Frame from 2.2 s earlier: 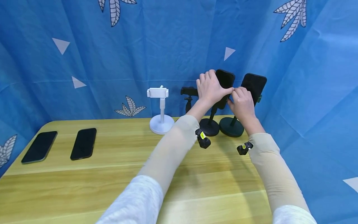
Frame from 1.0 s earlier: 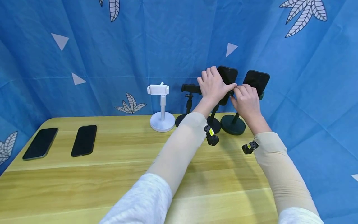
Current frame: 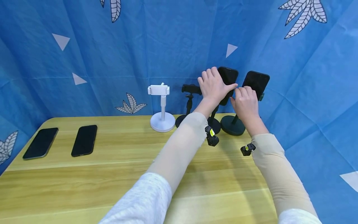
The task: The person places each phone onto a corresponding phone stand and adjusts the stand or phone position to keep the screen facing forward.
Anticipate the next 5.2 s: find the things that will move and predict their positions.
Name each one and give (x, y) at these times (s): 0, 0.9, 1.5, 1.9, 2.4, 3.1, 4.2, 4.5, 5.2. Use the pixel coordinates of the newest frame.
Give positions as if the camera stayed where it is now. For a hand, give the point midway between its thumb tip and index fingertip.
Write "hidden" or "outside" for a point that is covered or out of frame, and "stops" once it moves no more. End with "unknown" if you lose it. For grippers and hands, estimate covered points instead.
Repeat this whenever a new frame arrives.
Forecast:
left hand: (227, 79) (225, 79) (218, 80) (211, 83) (203, 91) (183, 108) (123, 102) (108, 104) (94, 114)
right hand: (234, 93) (233, 93) (233, 94) (232, 97) (232, 103) (224, 114) (204, 111) (201, 107) (196, 95)

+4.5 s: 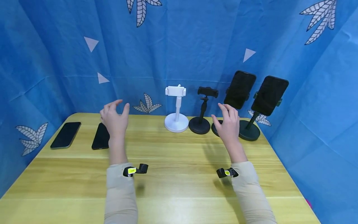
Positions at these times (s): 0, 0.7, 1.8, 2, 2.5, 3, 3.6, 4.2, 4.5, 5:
black smartphone: (101, 137) (101, 137) (103, 135) (103, 135) (104, 135) (105, 135) (107, 131) (109, 128) (111, 125) (114, 119)
left hand: (128, 102) (115, 111) (109, 123) (110, 124) (108, 127) (109, 129) (110, 123) (112, 118) (114, 116) (117, 109)
right hand: (216, 109) (212, 97) (212, 92) stops

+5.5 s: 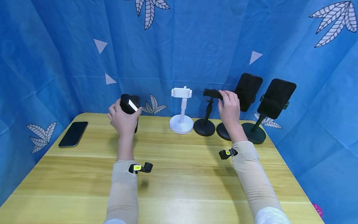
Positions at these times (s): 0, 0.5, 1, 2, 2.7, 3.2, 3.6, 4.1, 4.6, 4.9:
black smartphone: (130, 113) (143, 109) (155, 109) (177, 109) (191, 106) (199, 102) (203, 98) (210, 95) (213, 94) (214, 93)
left hand: (132, 103) (146, 100) (159, 101) (180, 103) (194, 101) (201, 96) (205, 93) (212, 89) (216, 87) (217, 85)

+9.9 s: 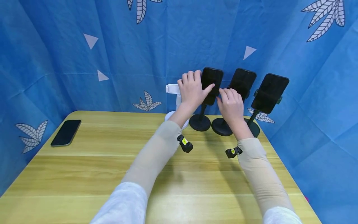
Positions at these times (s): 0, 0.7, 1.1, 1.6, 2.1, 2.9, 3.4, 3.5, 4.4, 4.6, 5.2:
left hand: (207, 79) (198, 85) (193, 92) (183, 102) (172, 112) (151, 125) (129, 123) (125, 122) (80, 119) (74, 121) (67, 126)
right hand: (219, 93) (218, 97) (217, 102) (214, 111) (208, 115) (195, 112) (189, 103) (188, 102) (184, 90) stops

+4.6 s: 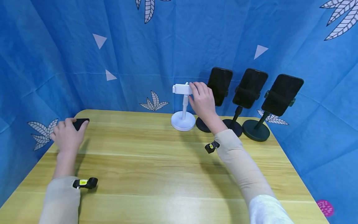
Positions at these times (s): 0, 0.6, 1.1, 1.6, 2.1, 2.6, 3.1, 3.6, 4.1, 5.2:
black smartphone with gray-green edge: (78, 127) (74, 130) (75, 130) (75, 130) (75, 130) (76, 130) (75, 130) (75, 127) (78, 121) (95, 106)
left hand: (83, 120) (75, 124) (77, 125) (78, 128) (79, 128) (80, 129) (79, 130) (79, 125) (82, 117) (102, 101)

